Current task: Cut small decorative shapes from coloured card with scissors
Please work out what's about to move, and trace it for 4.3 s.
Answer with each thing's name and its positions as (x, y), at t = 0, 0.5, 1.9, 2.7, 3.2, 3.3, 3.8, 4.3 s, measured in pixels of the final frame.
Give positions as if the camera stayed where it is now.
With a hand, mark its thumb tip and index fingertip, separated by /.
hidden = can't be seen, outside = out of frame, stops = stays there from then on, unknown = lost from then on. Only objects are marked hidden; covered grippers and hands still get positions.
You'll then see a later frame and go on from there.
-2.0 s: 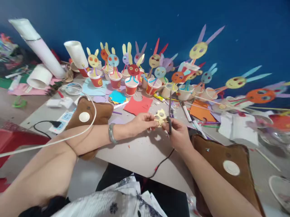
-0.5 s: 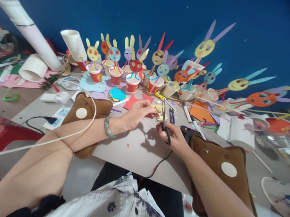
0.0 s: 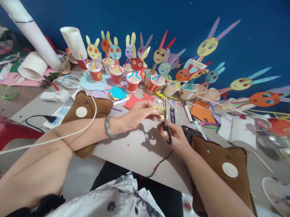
yellow card with cut-out holes: (160, 112) (160, 111) (159, 110) (160, 112) (159, 111) (160, 112) (162, 110) (171, 113)
left hand: (160, 111)/(152, 111) (159, 111)/(152, 112) (160, 109)/(154, 110) (159, 112)/(152, 110) (159, 108)/(155, 108) (158, 108)/(154, 108) (156, 108)/(153, 109) (155, 107)/(154, 110)

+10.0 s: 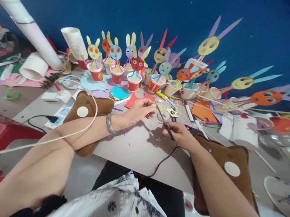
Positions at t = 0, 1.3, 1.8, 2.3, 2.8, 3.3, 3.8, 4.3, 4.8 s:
black-handled scissors: (164, 123) (166, 126) (166, 131) (176, 118) (168, 114) (164, 118) (170, 120) (179, 116) (172, 120)
small yellow card piece: (157, 107) (153, 112) (151, 117) (156, 122) (157, 123) (155, 117) (151, 106) (156, 113) (159, 123)
small round clear container: (163, 116) (163, 116) (163, 116) (163, 116) (162, 117) (160, 119) (156, 123) stops
left hand: (155, 109)/(153, 110) (152, 115)/(152, 116) (151, 122)/(151, 121) (153, 124)/(152, 124) (151, 132)/(153, 132) (155, 119)/(153, 118) (152, 107)/(151, 109) (159, 114)/(155, 116) (164, 125)/(158, 126)
right hand: (159, 131)/(166, 134) (161, 132)/(176, 135) (162, 137)/(177, 139) (167, 120)/(174, 122) (163, 117)/(169, 118) (160, 122)/(166, 122) (161, 124)/(169, 125) (166, 118)/(168, 120) (159, 125)/(160, 124)

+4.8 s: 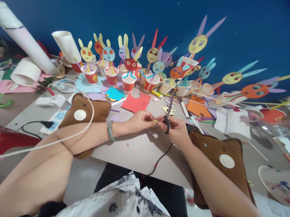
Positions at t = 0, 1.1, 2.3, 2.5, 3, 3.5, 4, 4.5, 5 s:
black-handled scissors: (168, 118) (174, 116) (173, 117) (171, 118) (166, 120) (160, 123) stops
small yellow card piece: (156, 122) (160, 119) (160, 120) (159, 122) (158, 110) stops
left hand: (160, 124)/(154, 125) (162, 123)/(157, 122) (163, 121)/(157, 123) (163, 124)/(156, 124) (159, 109)/(154, 112) (161, 108)/(156, 110) (161, 109)/(153, 111) (161, 108)/(154, 110) (161, 109)/(156, 112)
right hand: (155, 123)/(157, 123) (160, 119)/(162, 121) (158, 121)/(163, 122) (157, 123)/(162, 124) (160, 128)/(157, 124) (155, 132)/(154, 128) (155, 132)/(153, 129) (154, 132)/(154, 131) (155, 132)/(155, 131)

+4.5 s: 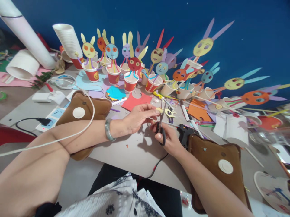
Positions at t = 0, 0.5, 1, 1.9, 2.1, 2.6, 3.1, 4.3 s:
left hand: (163, 110)/(156, 112) (164, 111)/(157, 114) (164, 110)/(157, 114) (164, 111)/(157, 113) (163, 111)/(157, 113) (162, 111)/(157, 112) (162, 111)/(156, 112) (159, 104)/(156, 111)
right hand: (155, 134)/(154, 133) (156, 134)/(155, 133) (156, 134)/(156, 134) (157, 134)/(157, 135) (157, 134)/(157, 135) (157, 135)/(159, 136) stops

